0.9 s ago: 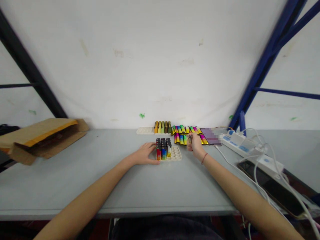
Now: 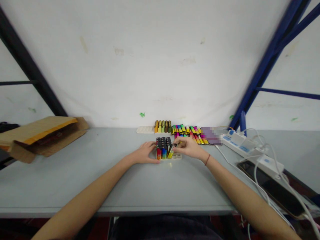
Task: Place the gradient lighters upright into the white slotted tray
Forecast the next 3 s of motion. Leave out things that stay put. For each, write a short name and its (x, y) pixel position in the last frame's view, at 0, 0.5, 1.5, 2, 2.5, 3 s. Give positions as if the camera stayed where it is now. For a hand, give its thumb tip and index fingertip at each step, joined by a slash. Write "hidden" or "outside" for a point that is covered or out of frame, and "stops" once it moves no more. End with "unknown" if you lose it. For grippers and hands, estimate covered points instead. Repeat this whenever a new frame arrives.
magenta-yellow gradient lighter: hidden hidden (195, 136) (193, 134) (189, 135) (188, 138)
right hand: (173, 150)/(173, 147) (191, 136)/(192, 138) (193, 135)/(195, 136) (193, 136)/(192, 136) (183, 134)/(185, 135) (188, 126)/(186, 139)

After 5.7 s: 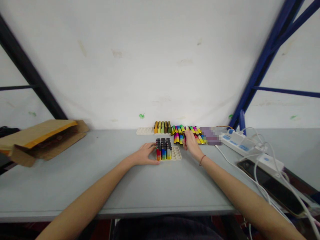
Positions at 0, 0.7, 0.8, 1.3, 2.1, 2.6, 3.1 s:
magenta-yellow gradient lighter: (185, 141) (173, 144) (174, 148) (172, 145) stops
right hand: (185, 131)/(184, 137) (173, 141)/(172, 141) (173, 141)/(172, 140) (172, 143)/(169, 138) (178, 143)/(177, 142) (183, 141)/(182, 140) (184, 142)/(183, 139)

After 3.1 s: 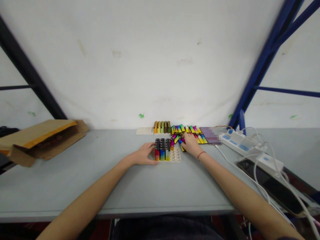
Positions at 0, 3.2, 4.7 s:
right hand: (184, 142)/(183, 139) (192, 127)/(190, 138) (179, 137)/(176, 138)

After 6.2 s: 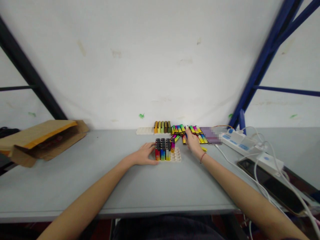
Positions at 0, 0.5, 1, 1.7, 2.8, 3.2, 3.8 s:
blue-yellow gradient lighter: (187, 138) hidden hidden (190, 138) (185, 139) (175, 146) (173, 148)

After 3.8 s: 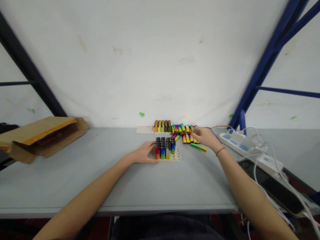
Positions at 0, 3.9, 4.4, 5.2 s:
green-yellow gradient lighter: (199, 147) (185, 139) (175, 150) (173, 151)
right hand: (191, 135)/(192, 138) (184, 130)/(185, 136) (175, 145)/(177, 145) (175, 148)/(177, 148)

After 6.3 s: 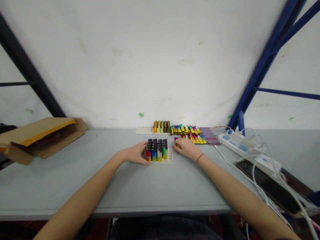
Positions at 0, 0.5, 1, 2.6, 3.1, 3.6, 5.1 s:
white slotted tray: (160, 157) (163, 155) (164, 155) (165, 154) stops
magenta-yellow gradient lighter: (177, 140) (175, 142) (178, 137) hidden (188, 138) hidden (172, 150)
left hand: (148, 164)/(153, 144) (153, 163)/(154, 144) (153, 163)/(154, 144) (156, 162)/(156, 146) stops
right hand: (174, 147)/(177, 147) (174, 143)/(176, 144) (178, 140)/(177, 139) unknown

